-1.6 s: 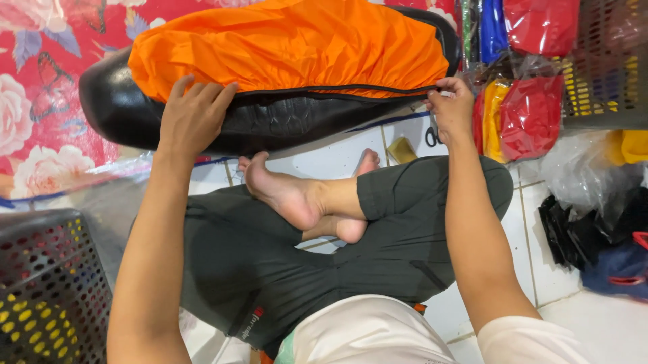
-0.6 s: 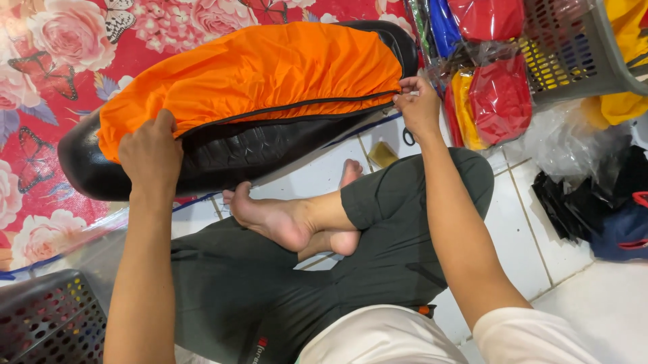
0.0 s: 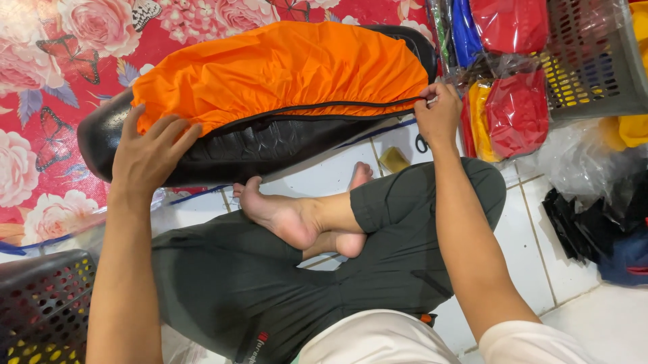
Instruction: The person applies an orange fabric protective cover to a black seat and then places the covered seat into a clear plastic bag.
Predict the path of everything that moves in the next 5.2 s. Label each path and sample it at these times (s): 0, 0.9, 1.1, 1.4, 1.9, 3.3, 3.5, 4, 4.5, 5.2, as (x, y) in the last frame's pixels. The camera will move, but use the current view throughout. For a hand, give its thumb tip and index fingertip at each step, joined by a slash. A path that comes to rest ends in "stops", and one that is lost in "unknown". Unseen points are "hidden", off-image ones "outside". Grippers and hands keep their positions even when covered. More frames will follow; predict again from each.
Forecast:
orange fabric cover with black trim: (283, 71) (258, 84) (256, 84) (255, 88) (260, 88) (240, 80) (241, 80) (245, 82) (246, 85) (259, 82)
left hand: (183, 135)/(193, 121) (119, 165)/(118, 140) (144, 171)/(145, 147) (143, 174)/(139, 154) (189, 156)/(178, 143) (192, 132)/(187, 117) (197, 131)/(186, 117) (207, 137)/(198, 127) (196, 132)/(204, 124) (160, 155)/(163, 125)
right hand: (421, 104)/(422, 99) (412, 91)/(406, 91) (402, 98)/(392, 94) (402, 97)/(394, 94) (394, 87)/(405, 85) (237, 123)/(231, 119) (248, 134)/(245, 117) (241, 128)/(240, 108) (331, 121)/(321, 113) (409, 111)/(411, 98)

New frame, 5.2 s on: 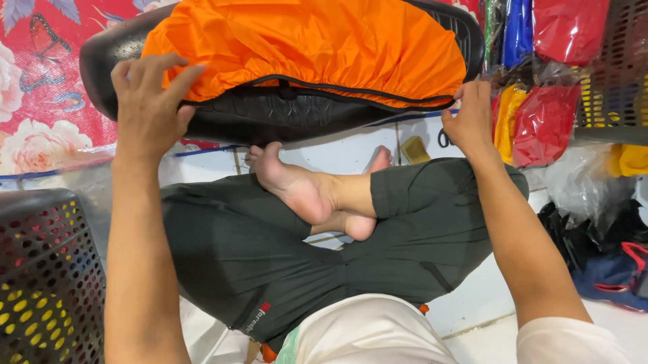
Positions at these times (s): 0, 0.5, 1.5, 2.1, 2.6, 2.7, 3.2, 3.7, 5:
orange fabric cover with black trim: (309, 44) (307, 46) (295, 50) (295, 47) (292, 48) (291, 51) (293, 52) (301, 54) (300, 61)
left hand: (187, 101)/(200, 69) (148, 90)/(138, 85) (204, 102)/(218, 101) (219, 94)/(220, 89) (218, 92)/(220, 80) (215, 93)/(222, 78) (218, 100)/(241, 85) (215, 102)/(241, 89) (165, 118)/(152, 107)
right hand: (451, 113)/(457, 100) (458, 99)/(460, 92) (330, 128)/(330, 122) (257, 93)/(257, 90) (271, 100)/(270, 91) (277, 101)/(277, 93) (307, 99)/(296, 105) (318, 113)/(312, 90) (320, 113)/(307, 107)

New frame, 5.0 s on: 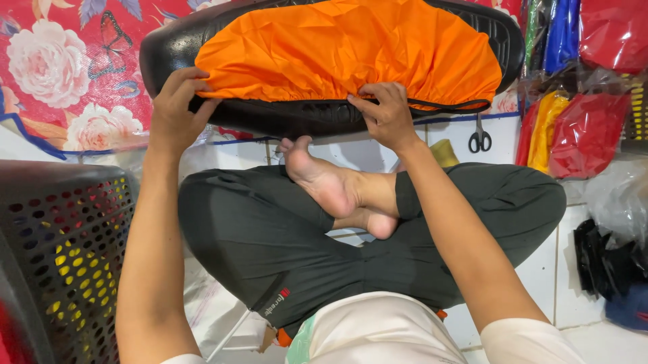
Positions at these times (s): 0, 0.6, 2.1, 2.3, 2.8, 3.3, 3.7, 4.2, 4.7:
orange fabric cover with black trim: (349, 53) (349, 55) (372, 47) (366, 53) (350, 56) (355, 55) (287, 56) (266, 40) (272, 40)
left hand: (217, 100)/(208, 88) (199, 94)/(212, 101) (360, 112)/(383, 85) (356, 112)/(381, 87) (361, 118)/(383, 95) (357, 116)/(371, 95) (347, 116)/(348, 102) (346, 101)/(341, 95) (325, 85)/(345, 105)
right hand: (362, 107)/(350, 99) (363, 101)/(350, 103) (378, 110)/(362, 106) (397, 126)/(382, 115) (477, 124)/(492, 111) (513, 110)/(527, 100) (364, 58)/(362, 32) (192, 89)/(179, 82) (276, 58)/(267, 54)

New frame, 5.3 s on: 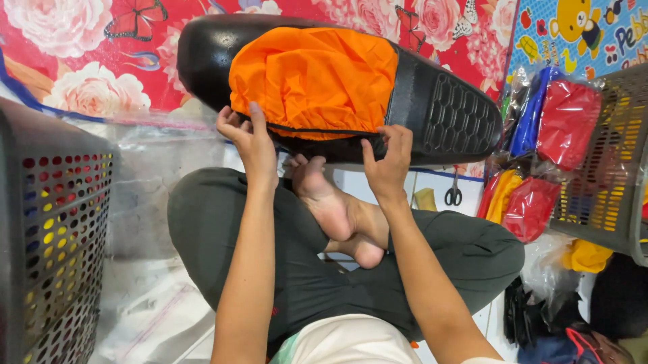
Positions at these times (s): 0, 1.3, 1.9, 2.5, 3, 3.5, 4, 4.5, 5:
orange fabric cover with black trim: (314, 81) (332, 78) (331, 80) (326, 71) (334, 71) (346, 72) (367, 64) (373, 79) (375, 83)
left hand: (256, 101)/(226, 107) (274, 96)/(256, 77) (272, 107)/(264, 88) (265, 95)/(262, 92) (285, 110)/(257, 86) (286, 105)/(275, 100) (366, 109)/(369, 95) (382, 124)/(392, 116) (367, 151)/(391, 123)
right hand: (364, 137)/(377, 129) (385, 134)/(391, 117) (376, 124)/(374, 124) (315, 130)/(317, 97) (289, 113)/(284, 83) (343, 66)/(326, 41) (405, 97)/(385, 79) (425, 131)/(426, 119) (399, 147)/(403, 132)

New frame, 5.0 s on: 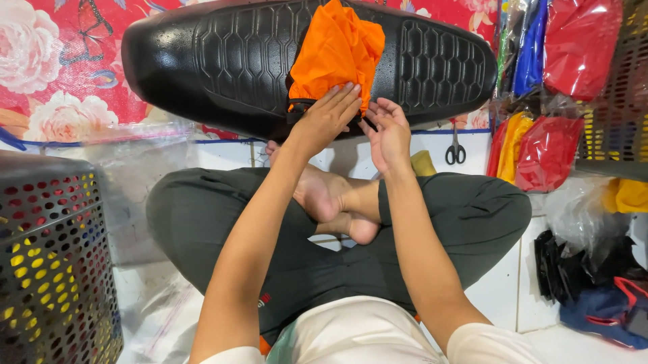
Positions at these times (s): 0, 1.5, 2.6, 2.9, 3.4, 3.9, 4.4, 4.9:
orange fabric cover with black trim: (336, 55) (340, 83) (375, 150) (436, 134) (472, 154) (496, 166) (509, 174) (436, 179)
clear plastic bag: hidden hidden hidden hidden (136, 162) (121, 127) (195, 50) (228, 59)
left hand: (346, 128)/(361, 93) (290, 76)/(292, 72) (244, 142)/(227, 111) (130, 157)/(117, 135) (134, 164)/(133, 153) (114, 103)/(107, 111) outside/(219, 0) (208, 101)/(195, 104)
right hand: (378, 117)/(379, 99) (373, 95)/(374, 69) (400, 132)/(400, 113) (491, 113)/(480, 101) (523, 153)/(522, 141) (565, 175)/(553, 155) (576, 170)/(575, 159) (483, 143)/(478, 130)

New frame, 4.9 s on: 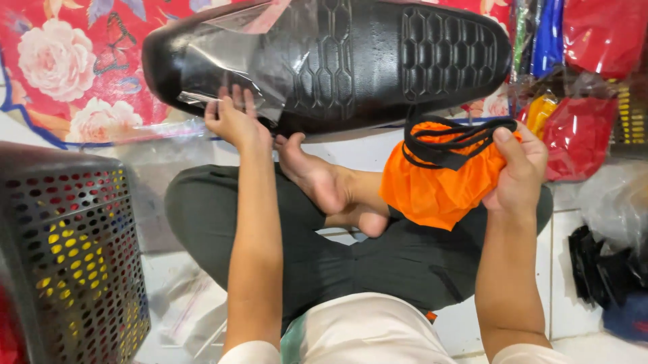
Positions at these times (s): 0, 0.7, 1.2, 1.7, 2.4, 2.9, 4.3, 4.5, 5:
orange fabric cover with black trim: (450, 174) (412, 172) (406, 170) (401, 172) (314, 166) (326, 156) (301, 155) stops
clear plastic bag: (243, 57) (258, 70) (257, 70) (256, 66) (255, 51) (248, 54) (242, 50) stops
left hand: (223, 97)/(213, 101) (269, 114)/(247, 112) (268, 110)/(248, 114) (255, 96)/(202, 107) (283, 98)/(278, 97) (268, 85)/(269, 82) (282, 94)/(289, 80) (283, 93)/(286, 75) (308, 93)/(310, 71)
right hand: (502, 134)/(497, 120) (471, 136)/(461, 135) (465, 128)/(459, 136) (454, 130)/(451, 138) (312, 115)/(309, 115) (337, 99)/(342, 102) (323, 104)/(329, 105) (322, 100)/(328, 100) (320, 100)/(326, 93)

